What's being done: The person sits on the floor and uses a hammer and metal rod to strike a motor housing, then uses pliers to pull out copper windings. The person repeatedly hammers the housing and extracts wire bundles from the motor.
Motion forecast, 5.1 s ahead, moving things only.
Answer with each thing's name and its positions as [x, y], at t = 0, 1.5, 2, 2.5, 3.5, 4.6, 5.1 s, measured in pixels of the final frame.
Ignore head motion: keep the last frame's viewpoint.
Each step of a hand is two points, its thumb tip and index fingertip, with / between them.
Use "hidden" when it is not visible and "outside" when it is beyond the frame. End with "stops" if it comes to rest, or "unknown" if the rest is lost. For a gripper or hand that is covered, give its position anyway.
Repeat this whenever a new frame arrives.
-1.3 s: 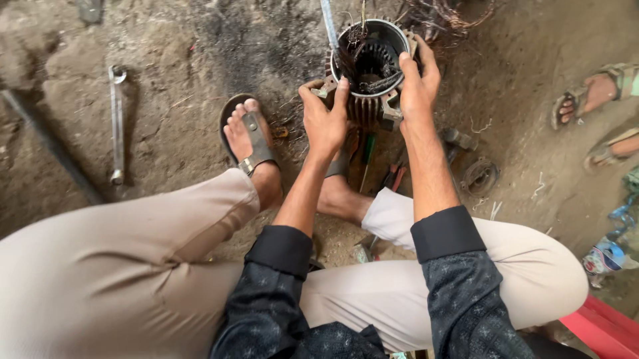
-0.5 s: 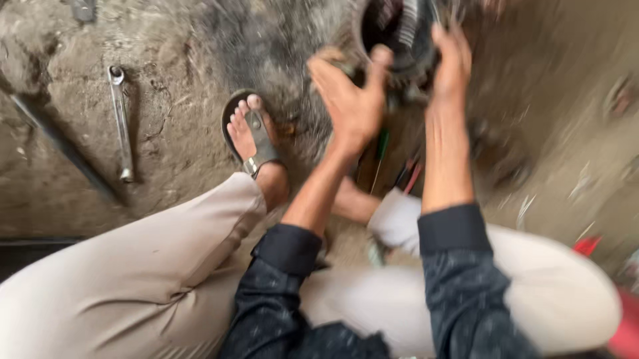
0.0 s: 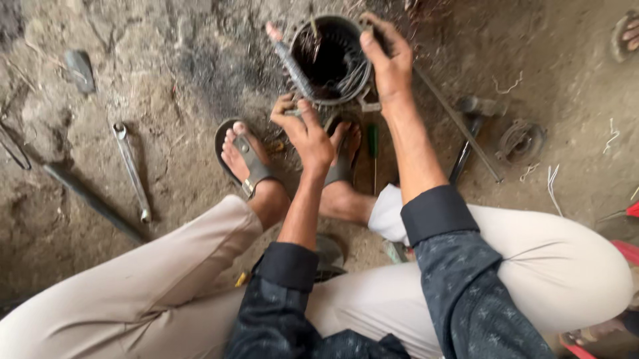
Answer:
ribbed metal motor housing: [329, 60] [318, 65] [299, 73] [327, 71] [341, 29] [344, 21] [351, 29]
copper wire bundle with grey sleeve: [303, 82] [273, 68] [258, 102] [274, 83] [311, 39] [315, 28] [320, 16]
left hand: [309, 101]/[294, 100] [302, 83]/[275, 59] [306, 98]/[266, 84] [319, 80]/[276, 54] [328, 61]/[278, 27] [329, 55]/[283, 21] [329, 56]/[297, 11]

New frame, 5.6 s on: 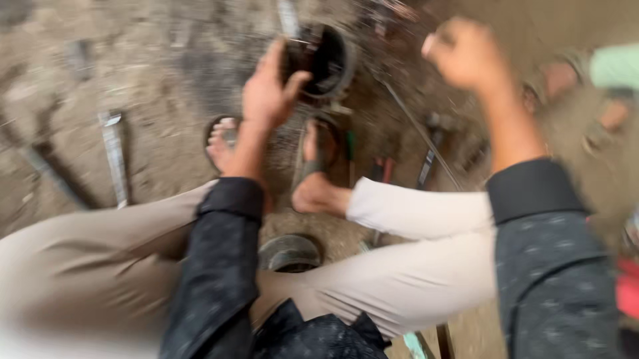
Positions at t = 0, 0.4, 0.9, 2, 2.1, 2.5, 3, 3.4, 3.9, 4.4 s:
ribbed metal motor housing: [319, 64] [317, 64] [320, 69] [321, 64] [320, 59] [324, 62] [328, 61] [333, 60] [331, 63] [326, 62]
red-handled pliers: [381, 168] [381, 168] [383, 168] [477, 97] [499, 81] [336, 132] [312, 153] [314, 153] [321, 139] [323, 129]
copper wire bundle with grey sleeve: [296, 42] [291, 51] [293, 51] [289, 43] [280, 44] [281, 58] [293, 46] [311, 45] [308, 57] [290, 71]
left hand: [306, 74]/[278, 35] [303, 75]/[278, 42] [299, 56]/[290, 59] [305, 39]/[291, 49] [300, 43]/[286, 59] [295, 45]/[280, 59] [307, 45]/[294, 58] [323, 48]/[308, 61] [319, 61]/[305, 68] [304, 68]/[299, 74]
right hand: [428, 43]/[443, 34] [430, 128]/[437, 126] [373, 169]/[395, 166] [386, 126]/[389, 122] [363, 126]/[363, 122] [332, 113]/[322, 113] [324, 124]/[306, 130] [328, 120]/[320, 131] [333, 109]/[317, 123] [322, 120]/[301, 122]

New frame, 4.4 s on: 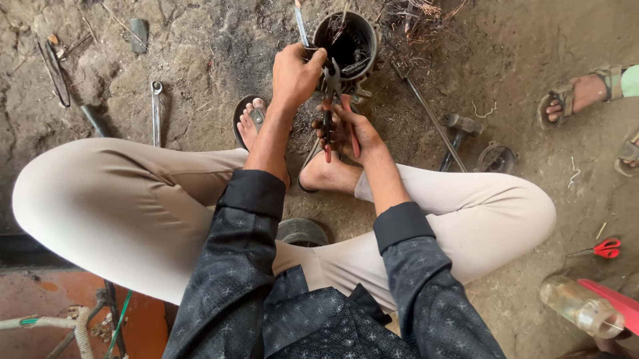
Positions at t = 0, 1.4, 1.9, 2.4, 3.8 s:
ribbed metal motor housing: [344, 47] hidden hidden hidden [297, 53]
red-handled pliers: [334, 105] [351, 87] [351, 94] [352, 107] [344, 51]
right hand: [335, 101]/[316, 103] [355, 120]/[367, 123] [366, 116]/[383, 103] [356, 132]/[381, 105] [373, 64]/[362, 49]

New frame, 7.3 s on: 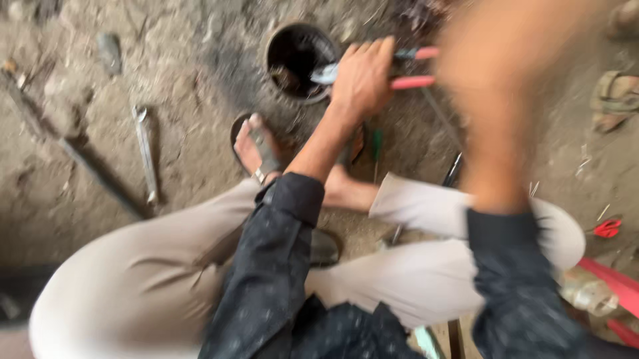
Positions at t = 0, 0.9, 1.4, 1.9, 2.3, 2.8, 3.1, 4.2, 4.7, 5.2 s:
ribbed metal motor housing: [302, 63] [302, 63] [302, 63] [302, 63] [302, 63] [302, 63] [302, 63] [310, 55] [313, 60] [316, 64]
red-handled pliers: [369, 72] [374, 76] [371, 77] [365, 92] [346, 75] [368, 80] [369, 85] [356, 84] [365, 77] [415, 104]
left hand: [392, 79]/[387, 55] [381, 77]/[377, 66] [379, 72]/[376, 61] [383, 84]/[382, 69] [395, 86]/[392, 66] [383, 85]/[385, 68] [389, 88]/[390, 69] [308, 53]/[295, 50] unknown

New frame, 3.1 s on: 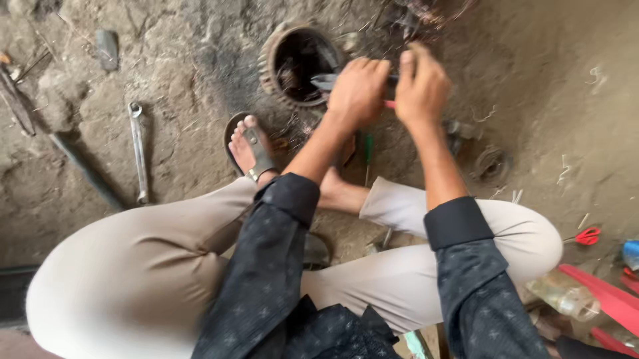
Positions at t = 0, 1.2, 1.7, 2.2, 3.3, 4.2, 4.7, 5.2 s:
ribbed metal motor housing: [302, 66] [307, 60] [310, 64] [313, 68] [305, 65] [288, 52] [295, 61] [352, 88]
red-handled pliers: [364, 88] [351, 87] [360, 81] [407, 110] [399, 149] stops
copper wire bundle with grey sleeve: hidden [299, 55] hidden hidden [335, 83] [317, 83] [319, 100] [352, 141]
left hand: [383, 92]/[384, 73] [306, 53]/[294, 51] unknown
right hand: [408, 50]/[413, 41] [360, 98]/[358, 98] [381, 101]/[365, 88] [405, 129]/[409, 122] [334, 43]/[323, 61] [318, 87]/[311, 99] [320, 93]/[313, 103] [355, 146]/[347, 154]

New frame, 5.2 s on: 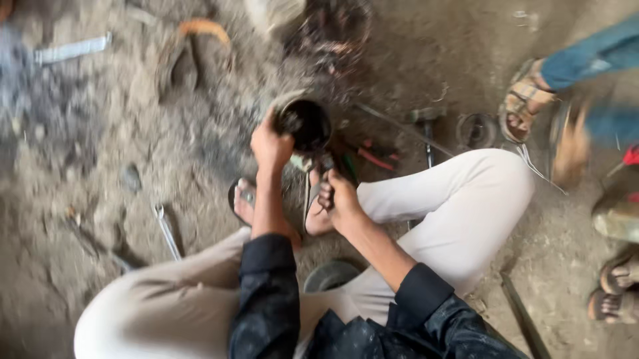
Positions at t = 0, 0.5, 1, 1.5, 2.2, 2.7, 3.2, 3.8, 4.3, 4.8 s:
ribbed metal motor housing: [303, 126] [285, 116] [289, 116] [289, 117] [304, 104] [299, 98] [305, 101] [298, 105] [307, 117] [307, 111]
copper wire bundle with grey sleeve: [324, 165] [308, 139] [292, 170] [292, 158] [268, 118] [267, 103] [264, 102] [261, 100] [277, 106] [277, 102]
left hand: [282, 133]/[274, 103] [251, 133]/[227, 123] [274, 171]/[263, 163] [304, 150]/[275, 156] [303, 119]/[269, 104] [303, 119]/[277, 78] [307, 136]/[284, 122] [299, 143]/[278, 124] [292, 142]/[278, 117] [303, 145]/[282, 120]
right hand: [329, 167]/[326, 177] [314, 150]/[309, 159] [332, 104]/[333, 100] [326, 125]/[328, 122] [318, 138]/[327, 129] [295, 143]/[299, 136] [358, 82]/[352, 89] [305, 65]/[309, 60] [326, 87]/[330, 77] [317, 79]/[334, 61]

